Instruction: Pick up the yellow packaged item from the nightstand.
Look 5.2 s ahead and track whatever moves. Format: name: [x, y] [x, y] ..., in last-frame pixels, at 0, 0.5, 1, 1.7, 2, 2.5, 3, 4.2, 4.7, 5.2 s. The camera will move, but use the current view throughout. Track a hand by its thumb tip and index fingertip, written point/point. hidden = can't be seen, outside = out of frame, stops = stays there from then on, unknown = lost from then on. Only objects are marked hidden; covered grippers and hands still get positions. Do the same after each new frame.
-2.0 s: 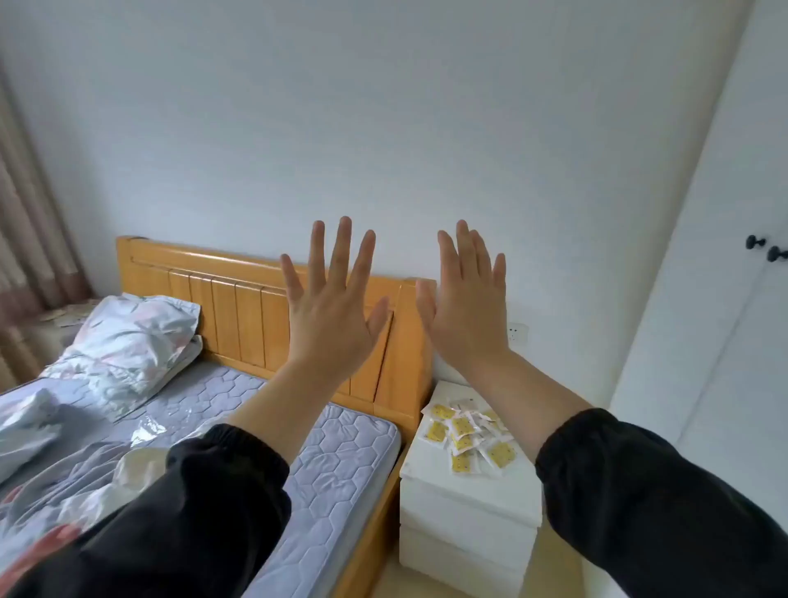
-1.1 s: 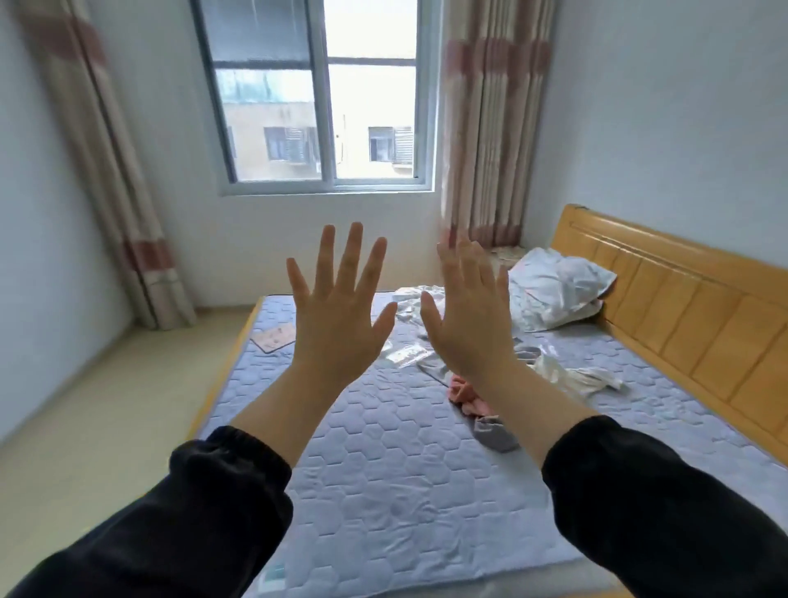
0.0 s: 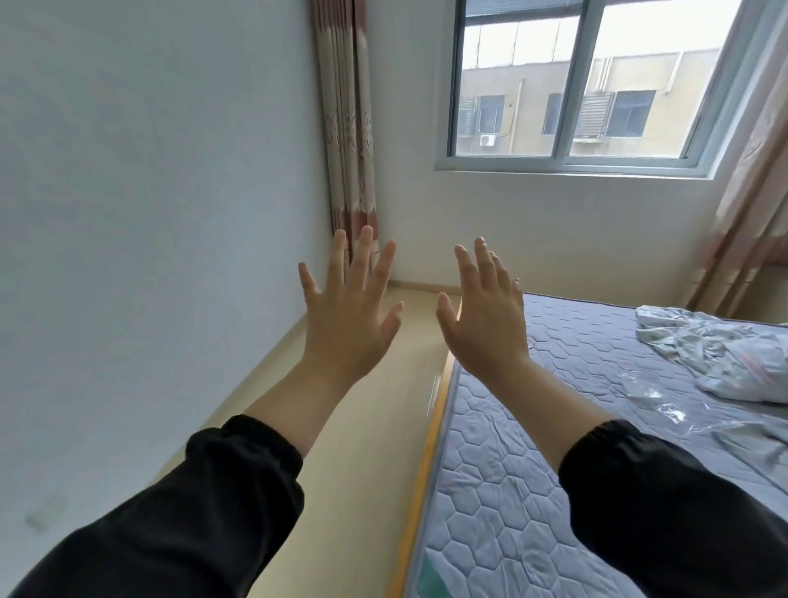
left hand: [398, 300]/[386, 244] [270, 271]/[270, 240] [305, 242]/[307, 221] [383, 199]/[386, 188] [409, 183]/[412, 175] [468, 176]/[474, 167] [520, 174]/[528, 166] [687, 185]/[700, 179] [768, 202]/[781, 195] outside
right hand: [442, 294]/[458, 249] [296, 272]/[318, 248] [325, 236]/[345, 222] [396, 202]/[407, 195] [423, 184]/[434, 179] [477, 177]/[487, 174] [527, 174]/[537, 173] [697, 185]/[712, 184] [779, 198]/outside outside

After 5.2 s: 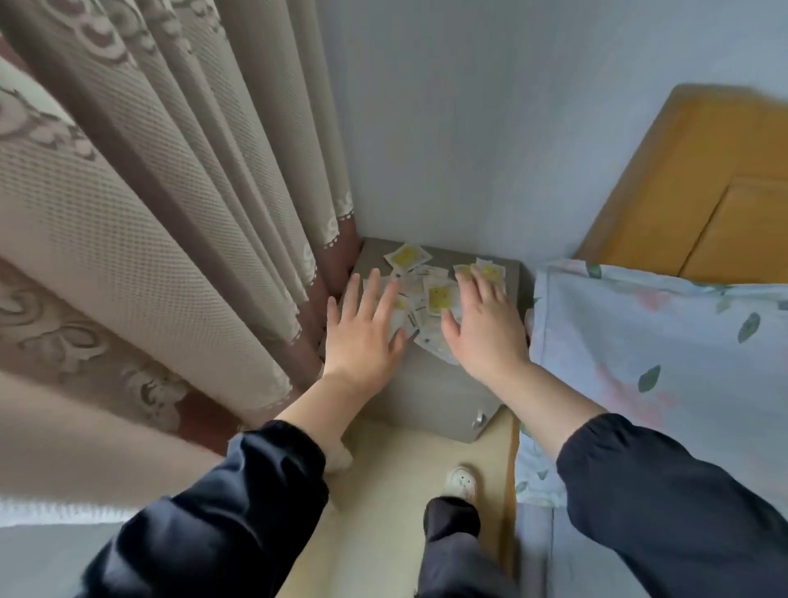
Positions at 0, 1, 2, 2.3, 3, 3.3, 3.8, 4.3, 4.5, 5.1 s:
bunch of yellow-and-white packets: hidden [377, 321] [378, 327] [378, 328] [398, 309] [397, 310] [396, 314] [400, 317] [401, 315] [411, 269]
bunch of yellow-and-white packets: [440, 296] [440, 296] [440, 296] [440, 296] [439, 298] [438, 300] [447, 291] [447, 296] [449, 295] [454, 257]
left hand: [401, 326]/[391, 277] [378, 332]/[378, 305] [379, 331]/[382, 310] [378, 335]/[380, 317] [400, 297]/[400, 300] [397, 298]/[396, 300] [397, 304]/[396, 305] [399, 307]/[399, 307] [400, 306]/[400, 304] [413, 260]/[409, 261]
right hand: [445, 306]/[461, 270] [424, 314]/[433, 297] [430, 323]/[439, 306] [428, 332]/[440, 316] [437, 296]/[462, 295] [430, 302]/[462, 295] [448, 295]/[451, 293] [444, 299]/[449, 294] [445, 298]/[451, 294] [456, 255]/[464, 250]

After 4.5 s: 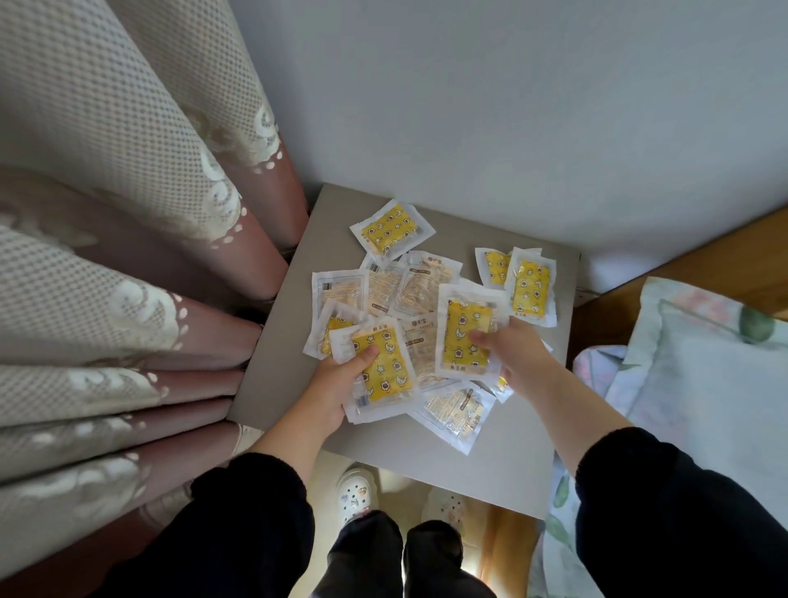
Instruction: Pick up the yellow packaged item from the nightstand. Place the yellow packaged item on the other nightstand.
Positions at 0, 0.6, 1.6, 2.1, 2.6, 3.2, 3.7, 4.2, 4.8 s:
bunch of yellow-and-white packets: [379, 366] [404, 347] hidden hidden hidden hidden hidden hidden hidden
bunch of yellow-and-white packets: [469, 333] [514, 332] hidden hidden hidden hidden hidden hidden hidden
left hand: [378, 350]/[378, 343] [412, 327]/[401, 323] unknown
right hand: [461, 336]/[471, 327] [518, 330]/[537, 310] unknown

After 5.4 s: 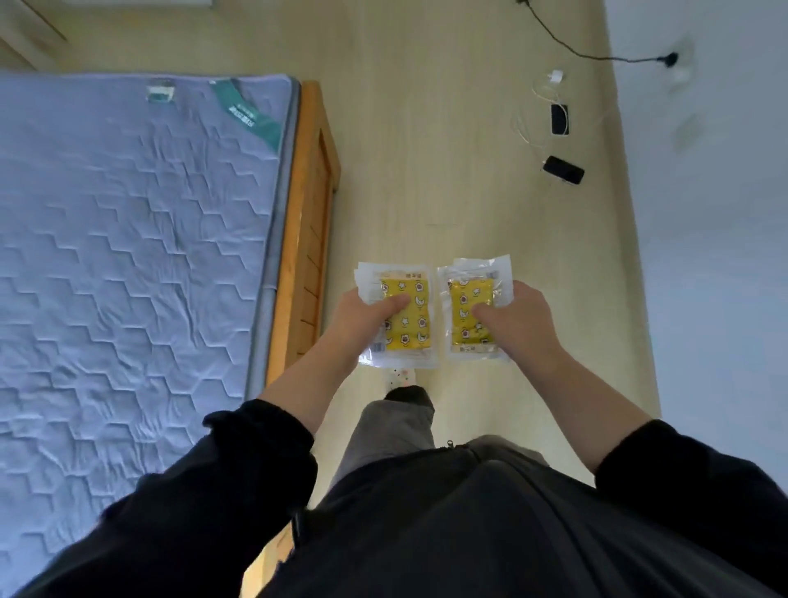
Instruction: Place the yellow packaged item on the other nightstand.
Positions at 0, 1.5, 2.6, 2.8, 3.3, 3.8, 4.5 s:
bunch of yellow-and-white packets: [401, 314] outside outside outside outside outside outside
bunch of yellow-and-white packets: [474, 309] outside outside outside outside outside outside
left hand: [407, 296]/[404, 290] outside outside outside outside outside outside
right hand: [479, 308]/[479, 300] outside outside outside outside outside outside

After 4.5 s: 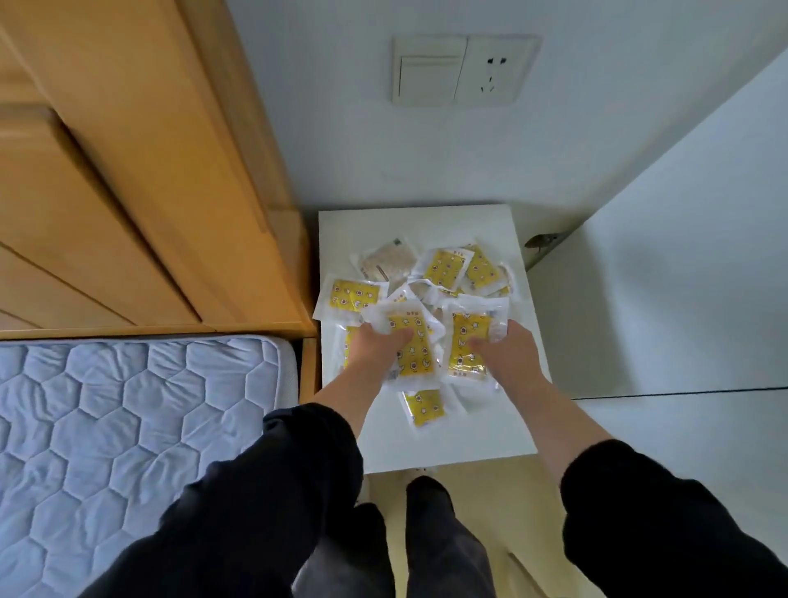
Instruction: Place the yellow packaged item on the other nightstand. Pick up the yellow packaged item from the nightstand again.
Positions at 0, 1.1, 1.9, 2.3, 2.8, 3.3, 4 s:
bunch of yellow-and-white packets: [409, 343] [402, 310] hidden hidden hidden hidden hidden
bunch of yellow-and-white packets: [470, 342] [446, 302] hidden hidden hidden hidden hidden
left hand: [414, 326]/[388, 329] [421, 316]/[403, 283] [177, 392]/[51, 330] unknown
right hand: [469, 340]/[482, 336] [443, 313]/[474, 278] [209, 331]/[205, 226] unknown

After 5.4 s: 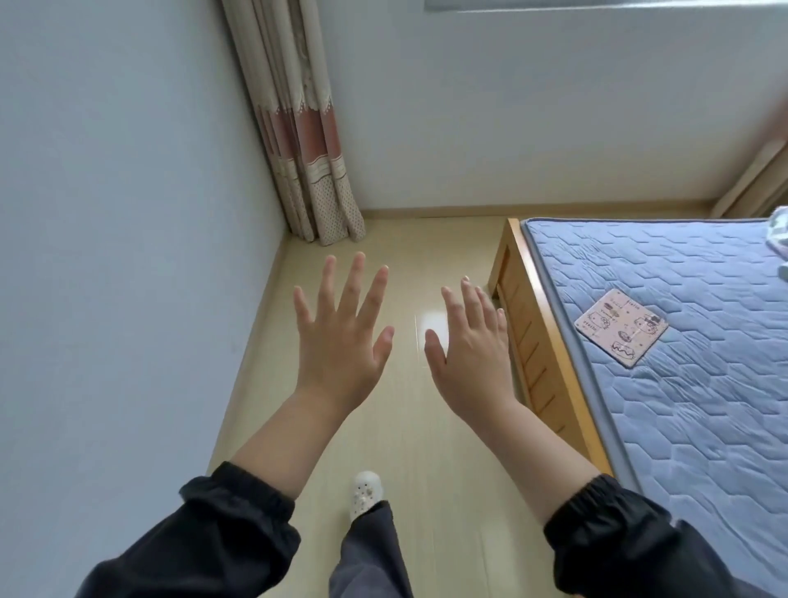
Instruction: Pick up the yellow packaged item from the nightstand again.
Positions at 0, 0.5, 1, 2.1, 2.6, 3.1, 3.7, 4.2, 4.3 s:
left hand: [388, 329]/[379, 273] [393, 145]/[391, 111] [455, 70]/[459, 48] [629, 42]/[646, 33] [731, 47]/[754, 32] outside outside outside outside
right hand: [429, 329]/[445, 288] [420, 126]/[437, 113] [470, 64]/[484, 59] [645, 44]/[663, 42] [753, 40]/[773, 41] outside outside outside outside

